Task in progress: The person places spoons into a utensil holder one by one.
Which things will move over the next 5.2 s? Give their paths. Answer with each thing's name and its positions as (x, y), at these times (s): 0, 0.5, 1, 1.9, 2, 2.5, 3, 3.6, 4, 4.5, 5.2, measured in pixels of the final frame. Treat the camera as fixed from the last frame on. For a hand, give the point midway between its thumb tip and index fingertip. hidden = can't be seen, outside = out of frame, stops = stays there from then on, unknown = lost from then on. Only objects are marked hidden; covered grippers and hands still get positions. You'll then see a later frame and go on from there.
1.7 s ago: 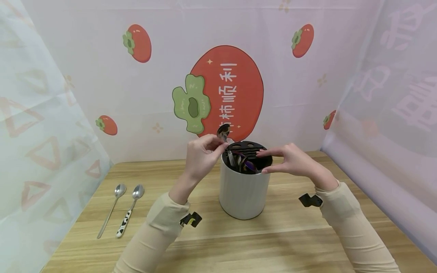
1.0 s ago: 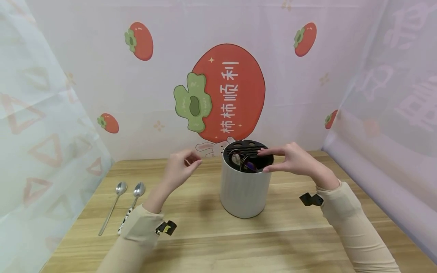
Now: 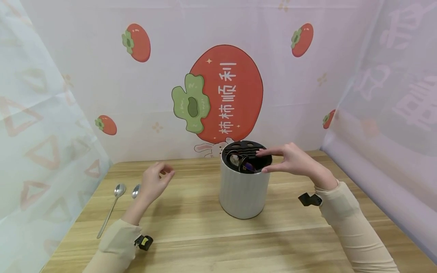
spoon with cow-print handle: (135, 193) (135, 193) (135, 193) (132, 211) (132, 211) (133, 208) (134, 206) (134, 208) (135, 209) (137, 209) (139, 211)
left hand: (173, 171) (163, 179) (155, 187) (142, 194) (141, 195) (134, 203) (132, 206) stops

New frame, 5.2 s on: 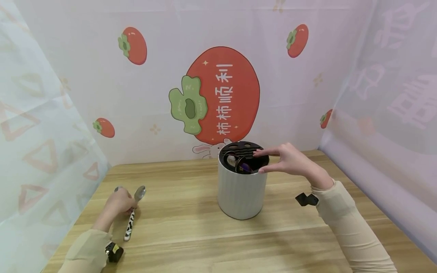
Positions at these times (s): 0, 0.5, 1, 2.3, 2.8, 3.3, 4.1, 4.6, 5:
spoon with cow-print handle: (133, 212) (135, 210) (139, 205) (157, 189) (165, 183) (172, 174) (186, 164) (192, 157) (196, 152)
left hand: (130, 210) (131, 207) (136, 200) (157, 183) (163, 177) (171, 169) (184, 159) (191, 152) (195, 148)

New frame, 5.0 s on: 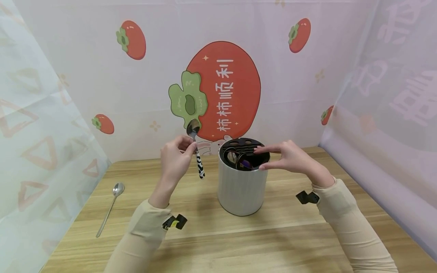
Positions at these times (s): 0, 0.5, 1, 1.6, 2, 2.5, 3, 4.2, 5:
spoon with cow-print handle: (197, 149) (203, 143) (208, 138) (213, 135) (217, 136) (220, 139) (223, 142) hidden hidden
left hand: (195, 145) (201, 138) (206, 132) (211, 130) (215, 131) (219, 136) (222, 139) (213, 153) (183, 158)

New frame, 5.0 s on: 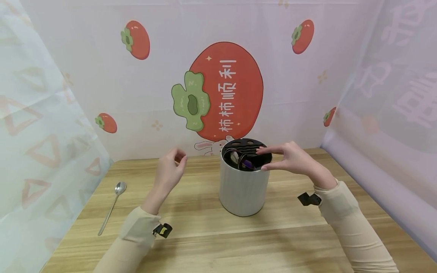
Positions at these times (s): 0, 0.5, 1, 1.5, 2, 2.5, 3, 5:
left hand: (185, 157) (168, 162) (153, 168) (139, 174) (128, 180) (120, 185) (116, 192) (112, 200)

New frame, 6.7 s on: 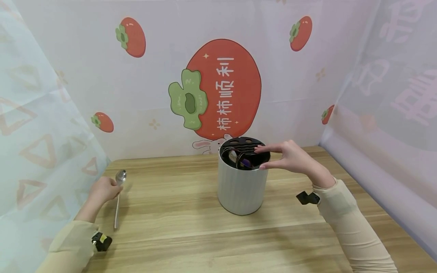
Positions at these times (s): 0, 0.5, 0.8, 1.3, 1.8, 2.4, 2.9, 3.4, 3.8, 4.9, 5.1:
long slim steel spoon: (118, 199) (124, 195) (129, 192) (136, 189) (145, 185) (154, 179) (165, 175) (176, 169) (185, 164) (201, 149) (202, 145)
left hand: (116, 192) (123, 188) (128, 184) (136, 179) (144, 175) (154, 171) (164, 167) (176, 161) (185, 156) (199, 142) (201, 139)

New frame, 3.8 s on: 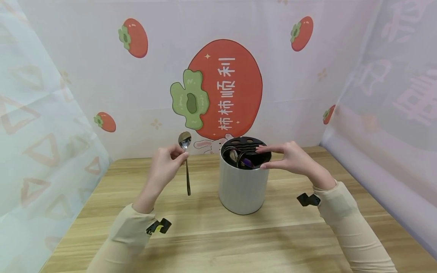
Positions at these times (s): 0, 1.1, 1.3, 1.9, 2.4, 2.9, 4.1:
long slim steel spoon: (187, 163) (202, 148) (204, 145) (208, 139) (212, 134) (216, 135) (223, 139)
left hand: (186, 156) (200, 142) (202, 139) (207, 132) (210, 127) (214, 128) (222, 135)

